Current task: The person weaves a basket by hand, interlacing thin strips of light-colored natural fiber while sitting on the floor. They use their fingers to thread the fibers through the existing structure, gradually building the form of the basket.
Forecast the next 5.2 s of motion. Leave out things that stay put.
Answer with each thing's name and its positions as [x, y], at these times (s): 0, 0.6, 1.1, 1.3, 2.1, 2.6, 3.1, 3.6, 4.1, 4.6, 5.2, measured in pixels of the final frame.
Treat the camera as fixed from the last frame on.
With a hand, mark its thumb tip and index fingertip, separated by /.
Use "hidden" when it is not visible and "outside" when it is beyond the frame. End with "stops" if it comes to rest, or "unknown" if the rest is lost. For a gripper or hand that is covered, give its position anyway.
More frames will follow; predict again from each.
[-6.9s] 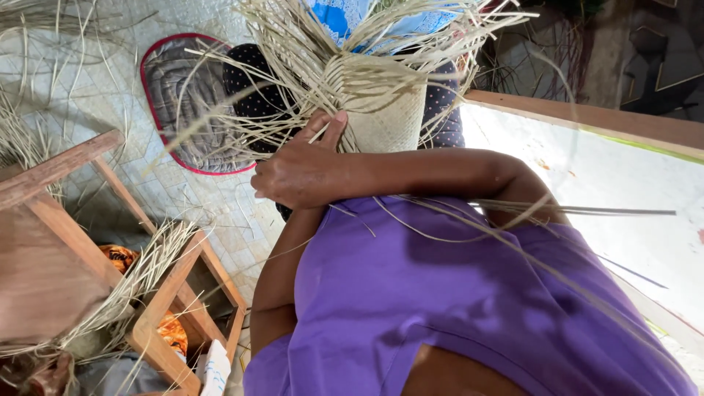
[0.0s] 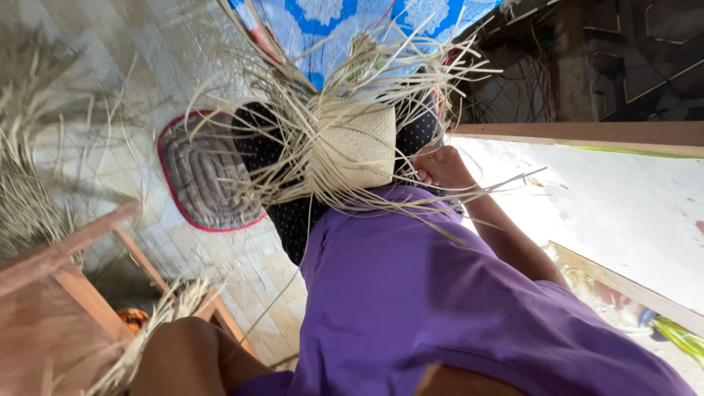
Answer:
partly woven straw basket: [352, 143] [359, 148] [348, 159] [346, 158] [361, 118] [355, 116] [353, 111] [355, 108] [357, 115] [356, 121] [363, 120]
right hand: [415, 159]/[417, 168] [410, 159]/[405, 162] [388, 139]/[366, 152] [384, 138]/[359, 145] [385, 106]/[404, 63] [367, 163]/[368, 82] [377, 97]/[372, 79] [360, 154]/[379, 81] [390, 129]/[388, 95] [349, 139]/[346, 145] [320, 122]/[324, 125]

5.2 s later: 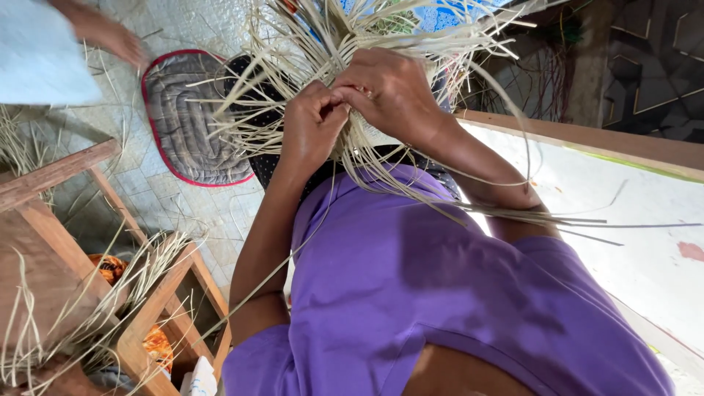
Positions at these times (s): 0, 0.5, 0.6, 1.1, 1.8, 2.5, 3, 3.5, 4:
left hand: [343, 106]/[338, 120] [350, 106]/[350, 109] [353, 106]/[354, 111] [351, 114]/[353, 122] [351, 108]/[354, 114] [340, 101]/[340, 101] [347, 107]/[345, 104] [346, 108]/[343, 116] [354, 107]/[349, 120]
right hand: [332, 84]/[335, 89] [346, 81]/[342, 91] [356, 98]/[356, 108] [373, 135]/[385, 153] [370, 135]/[365, 135] [340, 97]/[347, 96] [336, 82]/[346, 92] [359, 134]/[374, 130] [367, 122]/[376, 134]

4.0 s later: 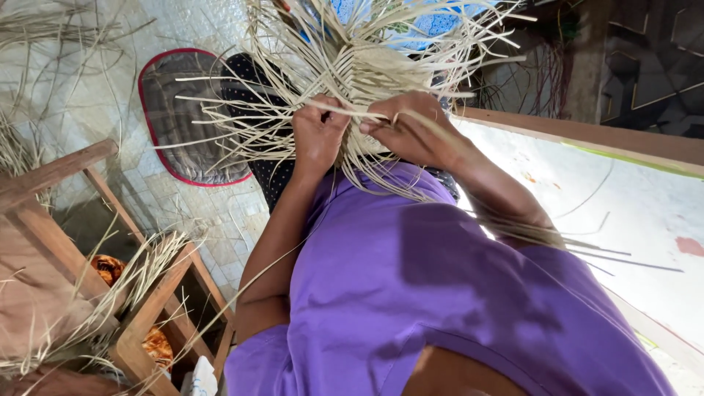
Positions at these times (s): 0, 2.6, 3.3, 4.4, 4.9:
left hand: [352, 108]/[347, 120] [350, 105]/[347, 108] [347, 100]/[342, 101] [352, 98]/[349, 112] [349, 99]/[348, 117]
right hand: [366, 123]/[374, 135] [543, 86]/[539, 78] [357, 93]/[349, 91] [262, 172]/[282, 179] [336, 147]/[336, 123]

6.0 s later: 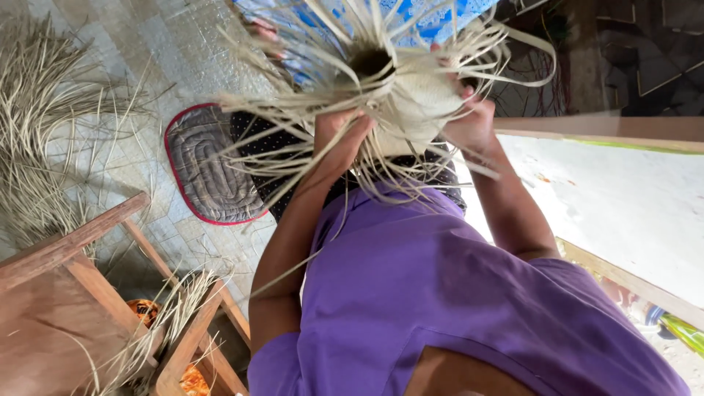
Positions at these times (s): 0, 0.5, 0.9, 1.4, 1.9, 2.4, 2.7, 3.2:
partly woven straw basket: [405, 101] [386, 84] [380, 95] [374, 93] [373, 94] [380, 104] [387, 109] [380, 108]
left hand: [377, 113]/[379, 114] [287, 103]/[292, 99] [202, 162]/[205, 180] [336, 96]/[336, 102] [337, 100]/[338, 96] [349, 114]/[346, 124] [357, 124]/[360, 129] [350, 128]/[355, 128]
right hand: [460, 86]/[423, 49] [429, 63]/[417, 40] [420, 73]/[408, 65] [413, 74]/[405, 65] [414, 65]/[406, 55] [474, 132]/[458, 130] [373, 118]/[356, 114] [359, 130]/[368, 137]

